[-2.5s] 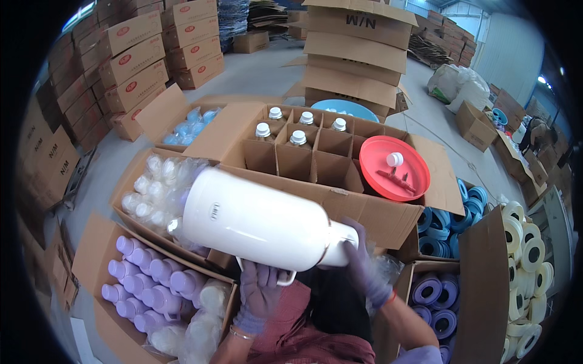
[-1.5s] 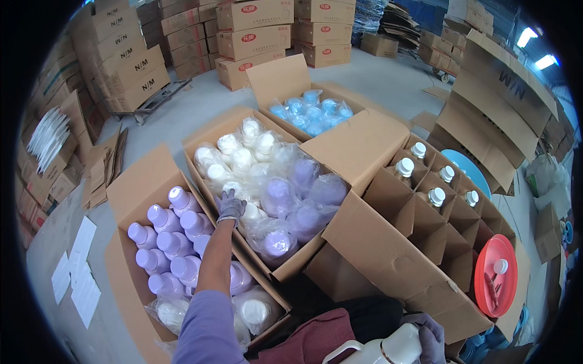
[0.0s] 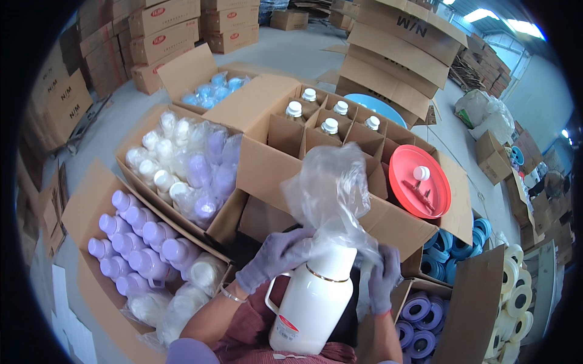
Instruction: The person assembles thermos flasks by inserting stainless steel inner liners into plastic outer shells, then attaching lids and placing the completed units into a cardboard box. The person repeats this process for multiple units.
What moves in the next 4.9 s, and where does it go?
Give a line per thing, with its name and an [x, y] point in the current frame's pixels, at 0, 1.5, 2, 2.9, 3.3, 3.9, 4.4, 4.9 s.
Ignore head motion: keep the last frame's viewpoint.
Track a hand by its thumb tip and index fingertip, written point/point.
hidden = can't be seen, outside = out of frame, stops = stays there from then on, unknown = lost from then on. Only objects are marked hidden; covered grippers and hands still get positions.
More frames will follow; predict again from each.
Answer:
white thermos flask: [313, 300] [153, 289] stops
clear plastic bag: [330, 196] [147, 278] [153, 280] stops
purple thermos shell: [187, 258] [187, 258] [187, 258] [185, 254] [174, 256] [177, 260] [170, 239] [220, 224]
purple cup lid: [173, 249] [173, 249] [173, 249] [176, 250] [192, 271] [408, 161] [433, 185] [433, 185]
left hand: [301, 247]/[307, 230] [172, 311]/[170, 308] [186, 258]/[167, 241] [185, 259]/[165, 239] [179, 269]/[181, 258] [167, 255]/[160, 243] [156, 236]/[149, 213] [174, 271]/[164, 245]
right hand: [376, 264]/[378, 254] [215, 296]/[206, 282] [214, 294]/[206, 279] [210, 278]/[207, 257] [198, 286]/[194, 250] [406, 178]/[409, 164] [378, 197]/[389, 175] [305, 222]/[306, 200]

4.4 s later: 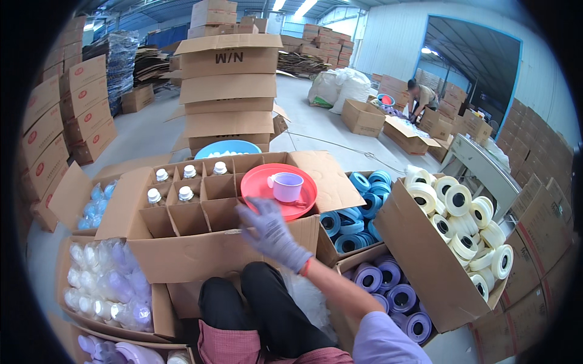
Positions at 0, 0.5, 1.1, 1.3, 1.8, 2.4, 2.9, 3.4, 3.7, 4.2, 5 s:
purple thermos shell: [137, 355] [139, 316] [247, 333] [248, 323] [243, 308] [243, 308] [246, 314] [248, 320] [233, 329] [209, 322] [213, 319]
shiny silver thermos liner: [186, 197] [186, 197] [186, 197] [186, 197] [187, 195] [194, 221] [239, 297] [238, 297] [238, 297] [237, 297] [261, 311]
left hand: [126, 358]/[109, 342] outside/[118, 348] [221, 312]/[233, 315] [222, 307]/[236, 303] [167, 248]/[175, 235] [152, 212]/[172, 200] [236, 313]/[230, 279] [248, 310]/[235, 309] [205, 331]/[204, 327] [216, 347]/[196, 327] [221, 321]/[209, 305]
right hand: [244, 228]/[240, 206] [198, 282]/[192, 265] [248, 287]/[244, 282] [195, 218]/[194, 205] [175, 190]/[176, 177] [231, 269]/[215, 249] [268, 312]/[262, 287] [265, 322]/[264, 296] outside/[285, 342] [232, 323]/[228, 269] [246, 327]/[247, 282]

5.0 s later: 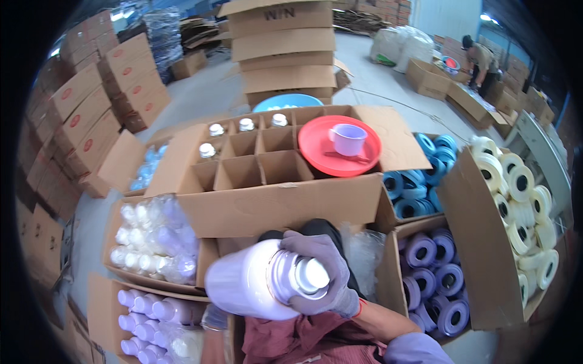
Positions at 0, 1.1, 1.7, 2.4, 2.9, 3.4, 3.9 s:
purple thermos shell: [253, 280] [302, 293] [296, 295] [296, 295] [296, 295] [290, 306] [292, 312]
shiny silver thermos liner: [305, 276] [289, 275] [287, 272] [287, 272] [287, 272] hidden hidden
round purple thermos base: hidden [422, 242] [281, 211] [247, 208] [270, 244] [284, 270] [289, 272]
left hand: [264, 282]/[254, 264] [301, 263]/[288, 248] [288, 242]/[268, 207] [229, 223]/[235, 207] [258, 261]/[264, 236] [278, 298]/[280, 265] [272, 258]/[289, 258]
right hand: [286, 293]/[294, 244] [416, 247]/[428, 238] [283, 229]/[285, 200] [264, 228]/[264, 187] [311, 221]/[305, 224] [296, 248]/[286, 257] [317, 286]/[305, 271]

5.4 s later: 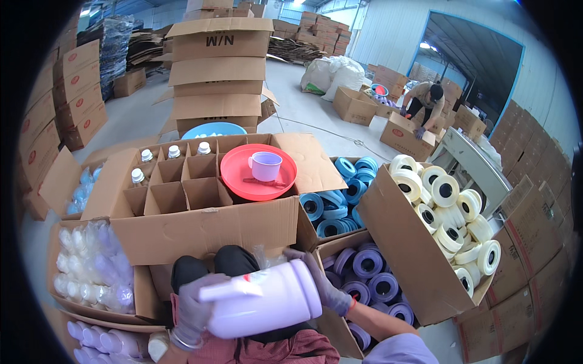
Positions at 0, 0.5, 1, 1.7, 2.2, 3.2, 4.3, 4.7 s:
purple thermos shell: [257, 302] [252, 302] [243, 295] [231, 290] [141, 226] [164, 220] [182, 300] [177, 296]
purple cup lid: [266, 167] [266, 167] [266, 167] [266, 167] [264, 165] [231, 256] hidden hidden
round purple thermos base: [307, 288] [294, 281] [290, 279] [267, 263] [111, 172] [127, 196] [201, 278] [201, 281]
red two-pronged wrench: [262, 183] [262, 183] [262, 183] [262, 183] [262, 183] [262, 183] [261, 183] [228, 275]
left hand: [225, 293]/[233, 288] [213, 297]/[221, 290] [211, 291]/[217, 282] [191, 289]/[196, 281] [155, 271]/[146, 255] [174, 260]/[182, 242] [147, 292]/[149, 289] [160, 273]/[170, 276]
right hand: [302, 259]/[284, 258] [285, 258]/[272, 247] [282, 252]/[267, 250] [257, 239]/[245, 232] [256, 177]/[270, 160] [226, 276]/[234, 242] [268, 183]/[264, 176] [225, 269]/[215, 269]

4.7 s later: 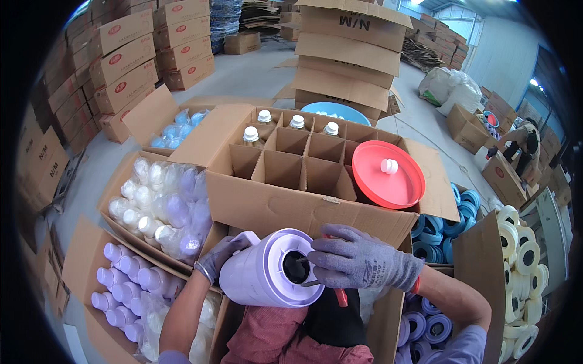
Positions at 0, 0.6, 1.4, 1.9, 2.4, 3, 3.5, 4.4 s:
purple thermos shell: [258, 273] [275, 264] [321, 322] [317, 321] [317, 321] [316, 320] [301, 329] [237, 339]
purple cup lid: hidden hidden [299, 269] [310, 266] [310, 266] [310, 269] [311, 271] [178, 312]
round purple thermos base: [293, 268] [322, 267] [324, 358] [321, 360] hidden hidden outside [283, 353]
red two-pronged wrench: [335, 278] [345, 256] [397, 195] stops
clear plastic bag: hidden hidden hidden [371, 284] [392, 294] [307, 246] [303, 264] [208, 337]
left hand: [246, 241]/[254, 246] [225, 240]/[230, 236] [272, 303]/[275, 285] [277, 262]/[292, 244] [392, 291]/[393, 290] [282, 304]/[272, 274] [278, 323]/[261, 300] [214, 345]/[223, 340]
right hand: [333, 270]/[325, 269] [333, 251]/[329, 264] [428, 285]/[430, 285] [388, 273]/[390, 269] [424, 301]/[426, 295] [331, 286]/[333, 263] [332, 328]/[337, 322] [303, 345]/[303, 339]

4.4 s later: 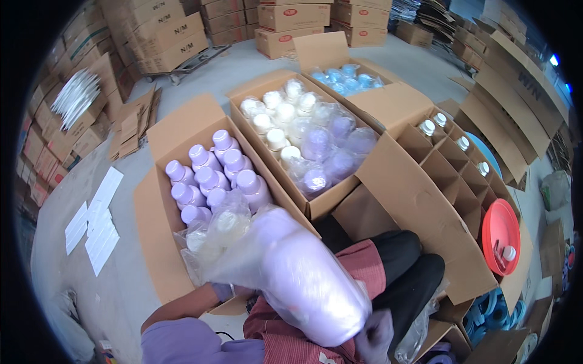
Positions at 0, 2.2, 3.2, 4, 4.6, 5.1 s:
purple thermos shell: [312, 287] [267, 215] stops
purple cup lid: [273, 229] [258, 203] stops
clear plastic bag: [287, 268] [270, 214] stops
purple thermos shell: [254, 192] [237, 173] [399, 294] hidden hidden [412, 277]
purple cup lid: [247, 180] [226, 148] [503, 241] [507, 228] stops
shiny silver thermos liner: [425, 130] [425, 130] [425, 130] [425, 130] [426, 134] [457, 181]
left hand: [274, 276]/[283, 276] [236, 185]/[238, 183] [368, 258]/[376, 250] [407, 258]/[412, 260] [407, 184]/[417, 179] [412, 144]/[437, 158]
right hand: [355, 326]/[361, 321] [301, 254]/[311, 229] [494, 240]/[511, 227] [425, 139]/[431, 125] [423, 126]/[435, 116] [480, 206]/[495, 197]

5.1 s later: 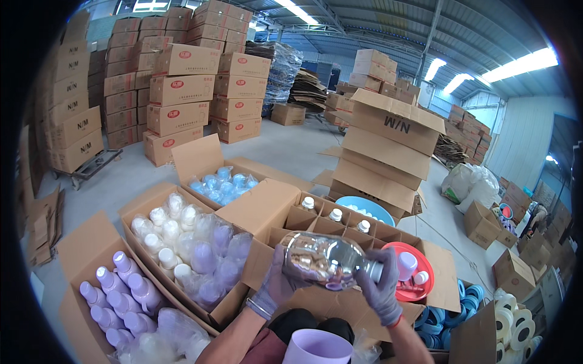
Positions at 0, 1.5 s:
purple thermos shell: [317, 350] [280, 349]
shiny silver thermos liner: [326, 260] [308, 336]
left hand: [276, 244]/[306, 245] [260, 354]/[262, 340]
right hand: [356, 271]/[369, 257] [313, 362]/[339, 312]

